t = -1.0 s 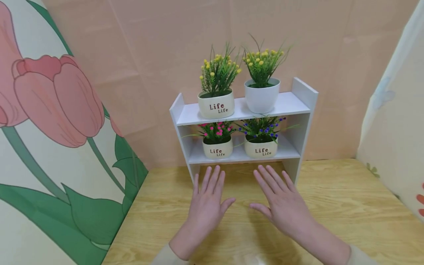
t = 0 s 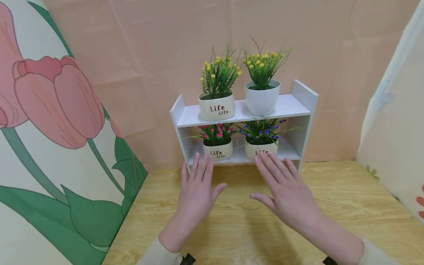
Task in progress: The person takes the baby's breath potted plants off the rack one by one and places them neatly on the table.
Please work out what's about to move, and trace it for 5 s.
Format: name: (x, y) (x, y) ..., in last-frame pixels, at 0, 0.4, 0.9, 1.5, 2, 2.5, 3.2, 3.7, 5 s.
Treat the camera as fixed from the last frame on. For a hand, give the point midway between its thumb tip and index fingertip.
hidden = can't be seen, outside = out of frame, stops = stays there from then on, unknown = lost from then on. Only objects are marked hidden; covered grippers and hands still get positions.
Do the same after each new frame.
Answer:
left hand: (227, 171) (221, 160) (215, 146) (210, 132) stops
right hand: (262, 176) (266, 165) (270, 148) (276, 127) (281, 113) (281, 102) (283, 88) (281, 85) (275, 85)

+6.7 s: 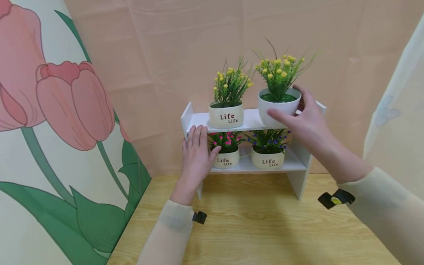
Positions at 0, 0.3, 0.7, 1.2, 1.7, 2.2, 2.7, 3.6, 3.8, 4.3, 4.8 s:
yellow flowers in round white pot: (279, 100) (284, 102) (296, 113) (319, 126) (341, 140) (358, 157) (370, 173) (382, 188) (382, 191) (381, 198) (379, 201)
right hand: (288, 96) (292, 99) (305, 111) (330, 127) (352, 144) (365, 160) (377, 175) (389, 189) (386, 192) (390, 197) (387, 203)

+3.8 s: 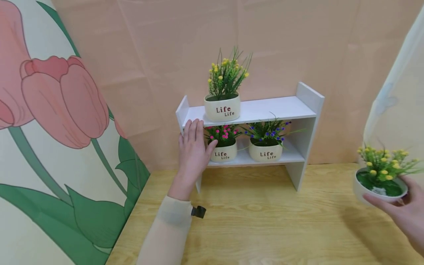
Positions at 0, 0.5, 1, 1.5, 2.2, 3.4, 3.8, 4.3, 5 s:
yellow flowers in round white pot: (380, 183) (377, 188) (374, 188) (373, 188) (380, 193) (375, 196) stops
right hand: (385, 183) (388, 187) (385, 193) (384, 194) (390, 197) (416, 201) unknown

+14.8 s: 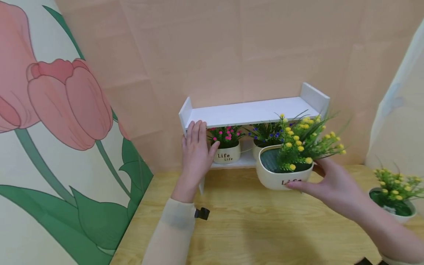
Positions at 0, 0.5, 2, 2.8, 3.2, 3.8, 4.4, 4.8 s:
yellow flowers in oval cream Life pot: (286, 159) (297, 169) (322, 186) (331, 192) (333, 195) (336, 198) stops
right hand: (299, 162) (308, 173) (333, 189) (346, 192) (350, 195) (352, 200) (353, 205) (351, 208)

